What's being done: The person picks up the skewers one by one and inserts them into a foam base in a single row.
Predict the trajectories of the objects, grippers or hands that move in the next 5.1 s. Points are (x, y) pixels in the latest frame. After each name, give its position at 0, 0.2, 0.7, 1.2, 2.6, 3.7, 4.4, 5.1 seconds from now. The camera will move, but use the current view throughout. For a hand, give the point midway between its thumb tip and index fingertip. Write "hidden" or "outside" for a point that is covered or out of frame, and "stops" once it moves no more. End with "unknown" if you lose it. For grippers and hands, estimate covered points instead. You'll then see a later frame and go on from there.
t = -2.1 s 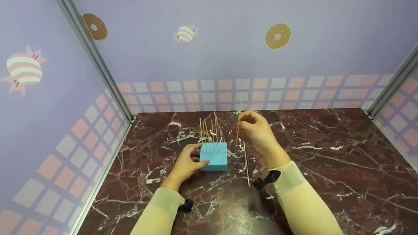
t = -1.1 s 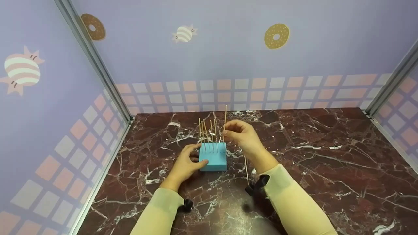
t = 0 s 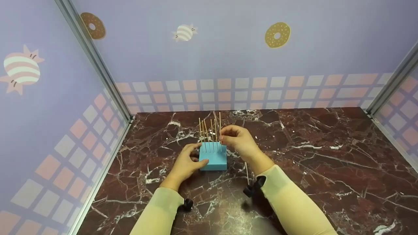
right hand: (217, 133) (217, 135) (217, 137) (217, 139) (242, 136) (241, 157) (243, 157) (247, 157)

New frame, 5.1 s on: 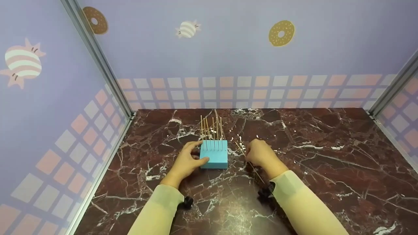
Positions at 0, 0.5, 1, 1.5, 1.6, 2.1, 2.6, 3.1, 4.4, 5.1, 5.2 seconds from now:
thin bamboo skewer: (250, 162) (251, 160) (255, 150) (249, 138) (247, 136) (241, 133) (241, 129) (233, 125) (226, 131) stops
right hand: (247, 156) (250, 157) (250, 146) (245, 135) (243, 133) (238, 132) (237, 128) (229, 124) (223, 131) (223, 133) (222, 134)

